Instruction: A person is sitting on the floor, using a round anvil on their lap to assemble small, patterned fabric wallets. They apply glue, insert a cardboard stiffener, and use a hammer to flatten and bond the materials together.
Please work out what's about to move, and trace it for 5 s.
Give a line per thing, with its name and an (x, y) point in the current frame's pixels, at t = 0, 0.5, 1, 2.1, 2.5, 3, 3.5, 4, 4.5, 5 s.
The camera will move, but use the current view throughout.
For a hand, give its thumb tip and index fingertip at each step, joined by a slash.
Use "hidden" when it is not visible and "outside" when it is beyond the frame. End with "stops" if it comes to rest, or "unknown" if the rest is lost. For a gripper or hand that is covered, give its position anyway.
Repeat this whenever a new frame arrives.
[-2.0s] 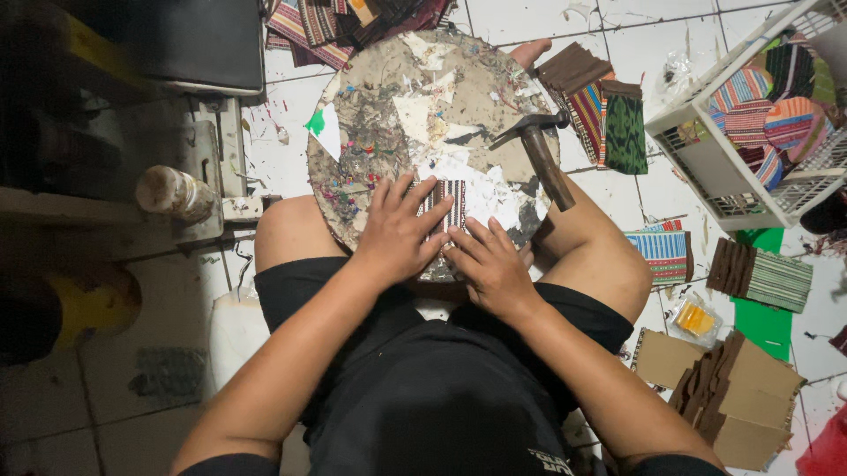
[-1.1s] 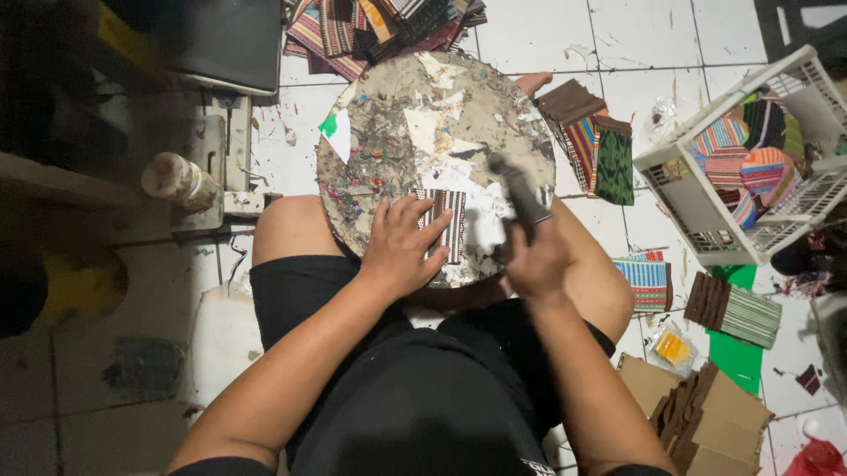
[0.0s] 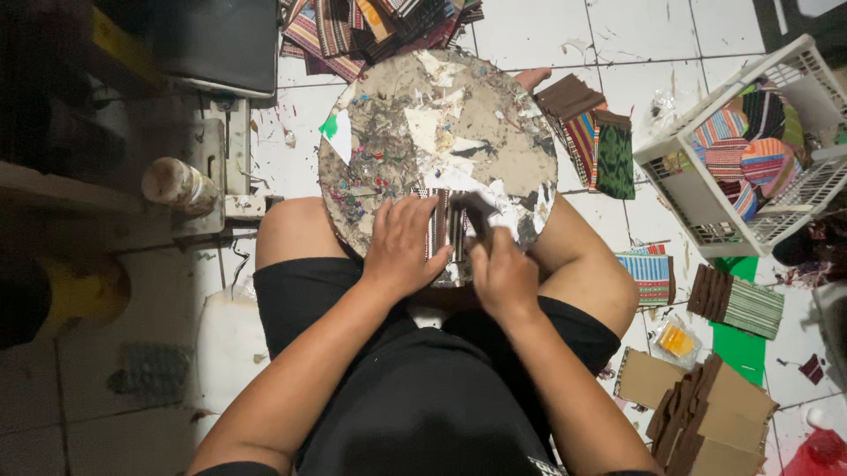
claw hammer with wooden handle: (480, 222) (476, 236) (475, 253) (472, 272) (528, 197) (521, 202) stops
brown and white patterned fabric wallet: (442, 225) (441, 224) (443, 219) (441, 220) (440, 219) (444, 241) (446, 275) (435, 313) (399, 287) (379, 239)
left hand: (445, 250)/(435, 199) (446, 263)/(449, 210) (442, 259)/(448, 215) (427, 253)/(446, 218) (439, 227)/(434, 176) (453, 238)/(457, 226) (454, 282)/(450, 275) (463, 324)/(458, 315) (348, 247)/(353, 242) (347, 269)/(344, 257)
right hand: (475, 246)/(489, 242) (469, 254)/(490, 253) (468, 278)/(489, 269) (474, 297)/(490, 284) (523, 219)/(542, 197) (462, 239)/(459, 215) (460, 278)/(464, 271) (472, 290)/(463, 296) (448, 305)/(452, 289) (431, 253)/(440, 249)

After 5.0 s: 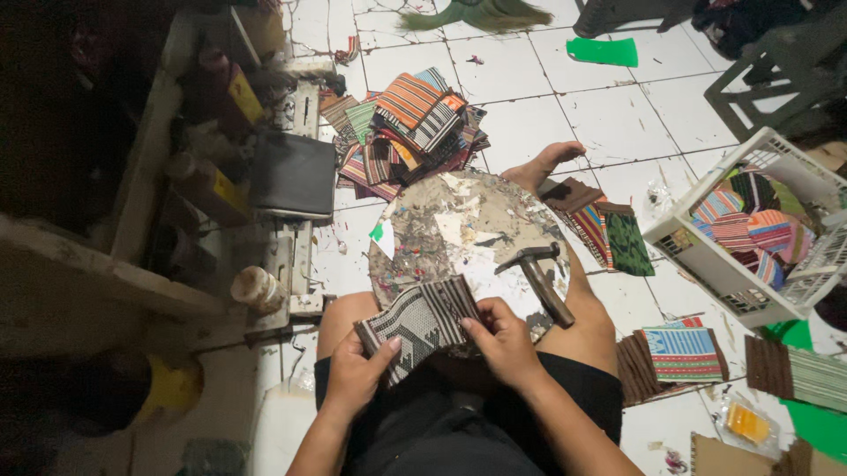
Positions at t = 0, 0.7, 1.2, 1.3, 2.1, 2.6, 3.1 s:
brown and white patterned fabric wallet: (420, 324) (397, 305) (420, 111) stops
left hand: (396, 340)/(392, 331) (350, 345)/(354, 332) (363, 343)/(359, 329) (363, 344)/(361, 329) (369, 351)/(369, 338) stops
right hand: (466, 322)/(474, 318) (440, 293)/(429, 277) (465, 173)/(474, 159) (501, 192)/(505, 179) (565, 272)/(555, 286) (540, 250)/(543, 260) (545, 255)/(560, 258)

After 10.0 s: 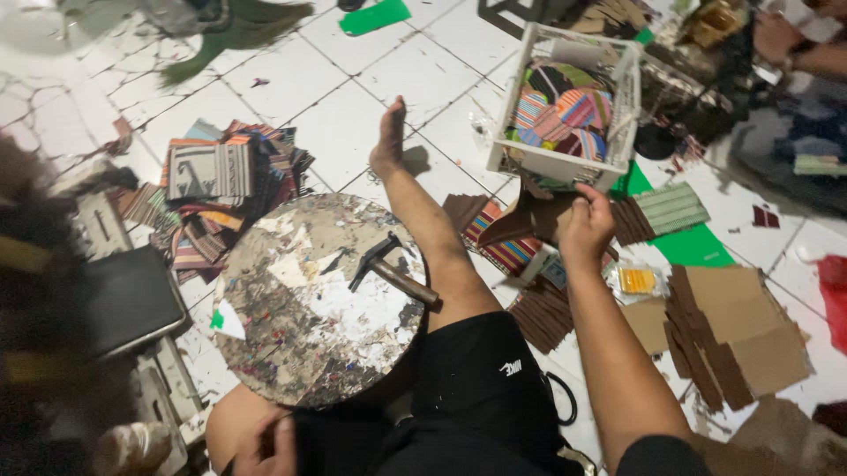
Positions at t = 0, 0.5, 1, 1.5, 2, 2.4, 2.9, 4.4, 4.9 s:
green patterned fabric wallet with cardboard backing: (536, 216) (416, 323) (405, 278) (368, 353) (323, 396) (316, 376) (347, 351) (346, 340) (342, 336)
orange and white striped fabric wallet: (510, 227) (395, 343) outside outside stops
left hand: (282, 421)/(277, 413) (428, 370)/(417, 346) outside (317, 443)/(294, 389) (251, 391)/(281, 410) (248, 396)/(271, 399) (318, 389)/(302, 361) (353, 374)/(335, 347) (349, 354)/(321, 325)
right hand: (582, 201)/(579, 185) (459, 328)/(444, 313) (444, 263)/(440, 247) (399, 324)/(393, 307) (393, 376)/(380, 354) (386, 350)/(375, 321) (370, 321)/(364, 299) (365, 311)/(370, 306) (364, 309)/(376, 309)

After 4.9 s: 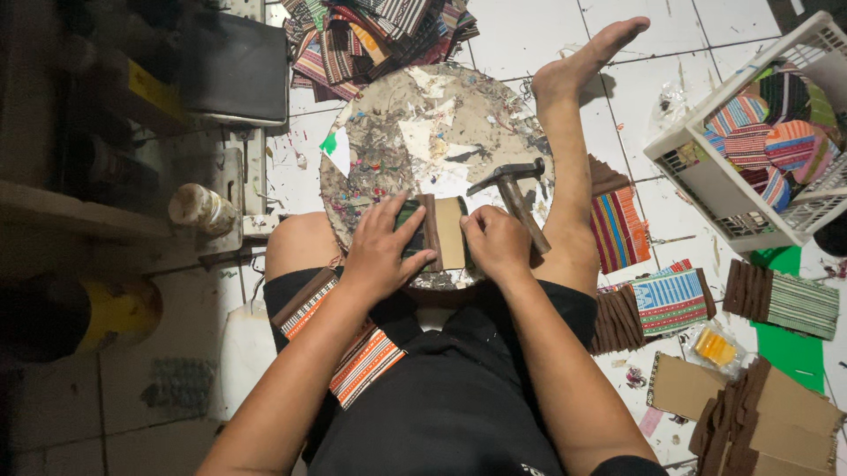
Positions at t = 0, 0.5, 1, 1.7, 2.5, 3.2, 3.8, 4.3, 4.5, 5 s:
right hand: (464, 219)/(473, 226) (465, 227)/(474, 230) (563, 224)/(587, 221) (565, 212)/(583, 216) (463, 246)/(452, 226) (443, 252)/(440, 231) stops

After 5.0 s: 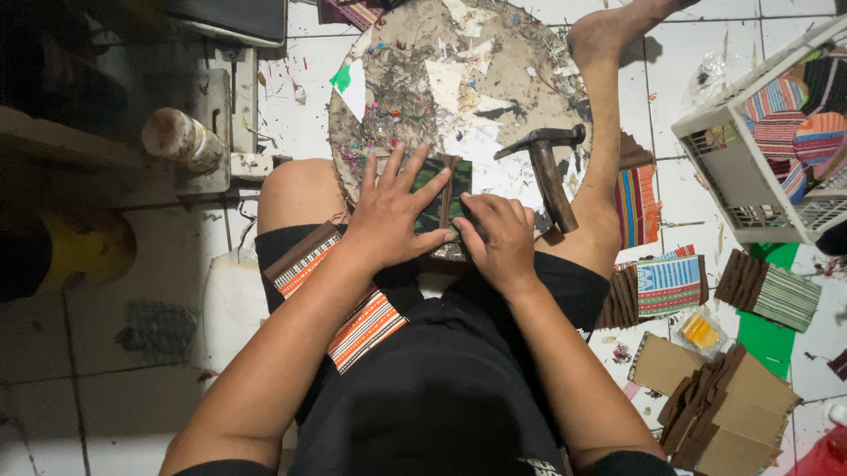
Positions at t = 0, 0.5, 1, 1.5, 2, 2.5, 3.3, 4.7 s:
left hand: (452, 238)/(449, 175) (450, 241)/(448, 175) (451, 239)/(447, 173) (453, 238)/(445, 177) (451, 235)/(451, 214) (451, 236)/(451, 213) (451, 237)/(450, 212) (450, 240)/(455, 191)
right hand: (456, 222)/(463, 196) (458, 194)/(476, 172) (456, 204)/(476, 168) (457, 211)/(476, 168) (464, 192)/(460, 159) (469, 186)/(470, 169) (466, 194)/(464, 179) (465, 171)/(468, 163)

